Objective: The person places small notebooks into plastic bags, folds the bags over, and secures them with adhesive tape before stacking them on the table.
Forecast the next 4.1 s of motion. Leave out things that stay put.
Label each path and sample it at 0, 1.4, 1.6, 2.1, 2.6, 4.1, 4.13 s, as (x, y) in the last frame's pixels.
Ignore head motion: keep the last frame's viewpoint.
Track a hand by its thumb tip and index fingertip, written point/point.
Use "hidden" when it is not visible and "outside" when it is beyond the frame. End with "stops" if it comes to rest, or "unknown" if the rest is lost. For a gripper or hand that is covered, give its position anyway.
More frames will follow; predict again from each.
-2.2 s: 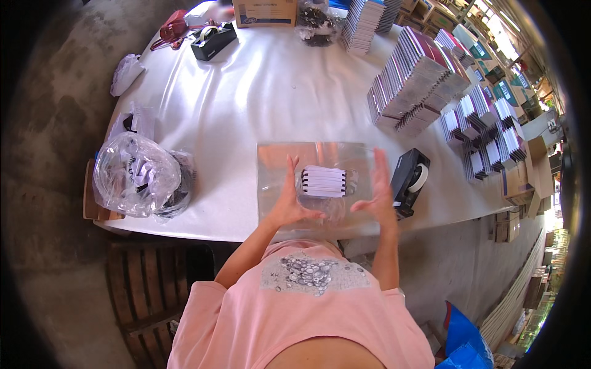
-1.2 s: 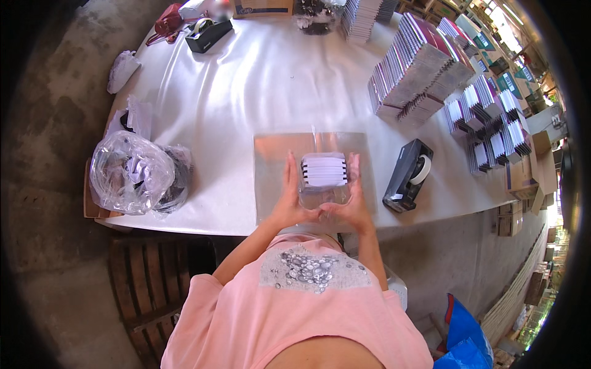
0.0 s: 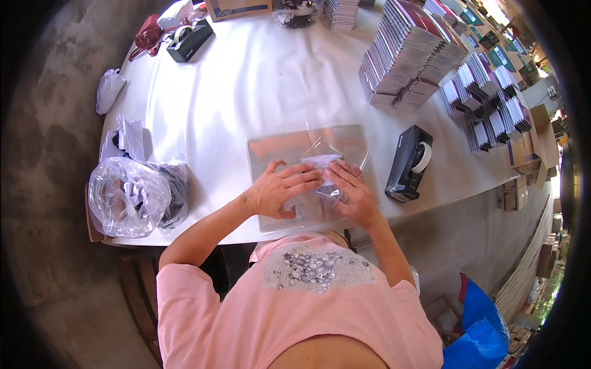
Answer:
left hand: (289, 209)/(320, 183) (290, 209)/(322, 176) (290, 207)/(322, 174) (284, 207)/(326, 182) (290, 209)/(325, 184) (320, 158)/(313, 140) (320, 161)/(314, 145)
right hand: (334, 199)/(328, 172) (410, 198)/(407, 194) (407, 197)/(409, 196) (332, 169)/(327, 124) (342, 178)/(338, 138) (335, 162)/(334, 152) (335, 162)/(334, 152)

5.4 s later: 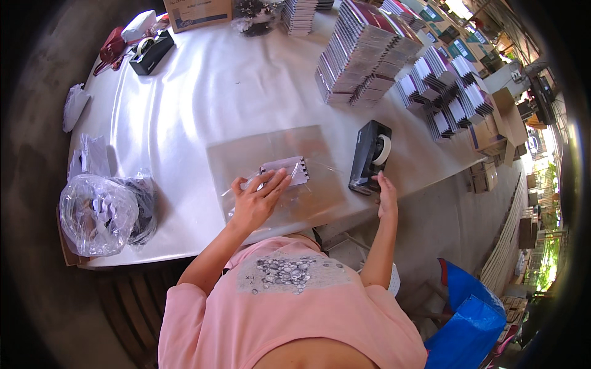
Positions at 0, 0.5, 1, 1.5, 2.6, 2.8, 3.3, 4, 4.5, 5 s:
plastic-wrapped bundle of small spiral notebooks: (284, 174) (287, 175) (286, 174) (286, 175) (287, 173) (285, 170) (280, 157) (293, 182) (293, 177) (289, 184)
left hand: (274, 192)/(289, 177) (278, 191)/(289, 177) (276, 191)/(288, 177) (281, 193)/(287, 178) (291, 188)/(294, 154) (280, 185)/(275, 129) (253, 178)/(238, 152) (295, 203)/(296, 178) (279, 218)/(272, 182) (281, 217)/(290, 181)
right hand: (375, 175)/(373, 177) (382, 183)/(377, 176) (368, 199)/(370, 194) (318, 190)/(310, 195) (285, 203)/(288, 207) (305, 201)/(303, 200) (295, 205)/(310, 148) (318, 197)/(314, 177) (312, 208)/(315, 176) (311, 211)/(295, 190)

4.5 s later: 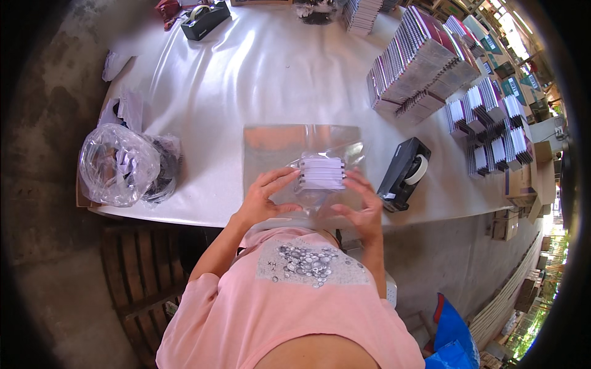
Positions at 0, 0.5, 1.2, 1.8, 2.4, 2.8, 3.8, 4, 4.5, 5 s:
left hand: (297, 211)/(300, 174) (300, 211)/(318, 178) (289, 204)/(323, 180) (284, 191)/(324, 177) (273, 199)/(303, 178) (285, 196)/(324, 179) (278, 196)/(329, 184) stops
right hand: (333, 210)/(344, 179) (331, 213)/(321, 187) (327, 150)/(320, 142) (323, 149)/(319, 145) (342, 199)/(323, 185) (342, 199)/(323, 187) (401, 196)/(399, 198) (404, 195)/(401, 195) (399, 212)/(404, 214) (337, 171)/(336, 124)

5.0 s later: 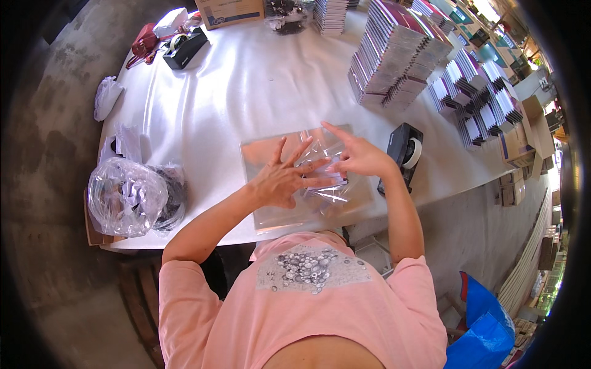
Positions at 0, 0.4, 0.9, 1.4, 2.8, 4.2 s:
left hand: (287, 204)/(333, 182) (291, 209)/(333, 183) (328, 186)/(327, 180) (323, 163)/(318, 151) (316, 193)/(328, 179) (319, 192)/(322, 169)
right hand: (336, 169)/(327, 125) (352, 187)/(340, 150) (343, 175)/(348, 152) (326, 169)/(332, 140) (411, 180)/(410, 181) (344, 183)/(336, 189)

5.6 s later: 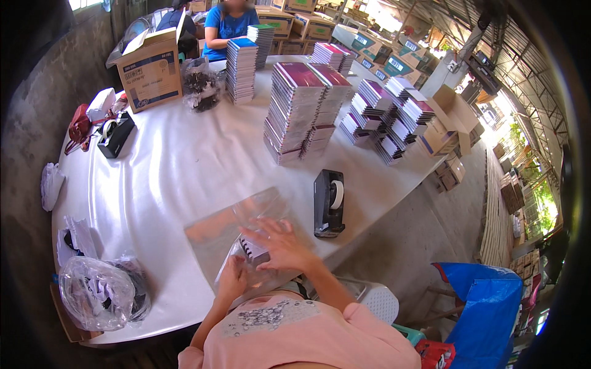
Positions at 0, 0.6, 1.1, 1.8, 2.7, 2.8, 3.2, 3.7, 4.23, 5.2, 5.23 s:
plastic-wrapped bundle of small spiral notebooks: (260, 245) (369, 185) (356, 195) stops
stack of small spiral notebooks with blue and maroon covers: (373, 97) (373, 97) (373, 97) (373, 97) (373, 97) (373, 97) (373, 97) (373, 97) (375, 94) (385, 93) (387, 93)
left hand: (246, 268)/(243, 259) (244, 270)/(228, 235) (263, 270)/(256, 252) (215, 235)/(214, 235) (288, 255)/(288, 244) (268, 246)/(263, 233) (257, 250)/(250, 222) (264, 255)/(252, 221) (251, 261)/(243, 225) (258, 264)/(243, 226) (258, 264)/(243, 226)
right hand: (259, 256)/(250, 227) (380, 198)/(384, 171) (366, 216)/(362, 199) (260, 255)/(254, 237) (254, 258)/(236, 230) (260, 260)/(236, 232) (269, 253)/(259, 233) (366, 206)/(373, 198) (380, 122)/(383, 101) (387, 107)/(392, 93) (389, 107)/(394, 93)

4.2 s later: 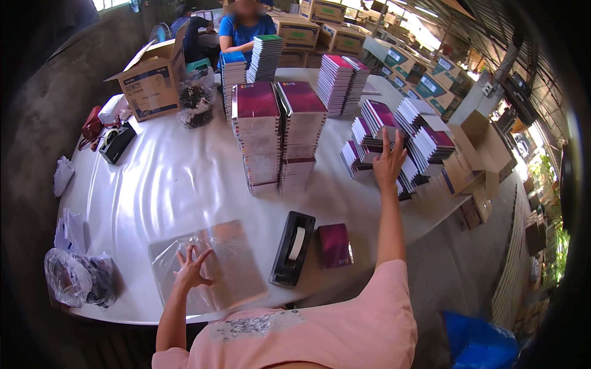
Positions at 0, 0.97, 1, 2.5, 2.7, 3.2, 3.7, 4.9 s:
stack of small spiral notebooks with blue and maroon covers: (380, 120) (391, 117) (393, 118) (204, 280) (206, 284) (203, 272) (204, 271) (202, 263)
clear plastic bag: (205, 267) (204, 271) (205, 271) (186, 275) (186, 275) (186, 275) (185, 282) (185, 274)
left hand: (211, 286)/(210, 251) (214, 291)/(209, 252) (215, 292)/(209, 252) (217, 294)/(195, 261) (212, 295)/(196, 269) (205, 293)/(178, 263) (187, 292)/(172, 266) (189, 287)/(173, 251)
right hand: (381, 155)/(384, 129) (390, 137)/(396, 120) (391, 138)/(397, 120) (214, 300)/(206, 257) (208, 299)/(211, 261) (205, 285)/(208, 262) (204, 276)/(208, 264) (199, 268)/(204, 257)

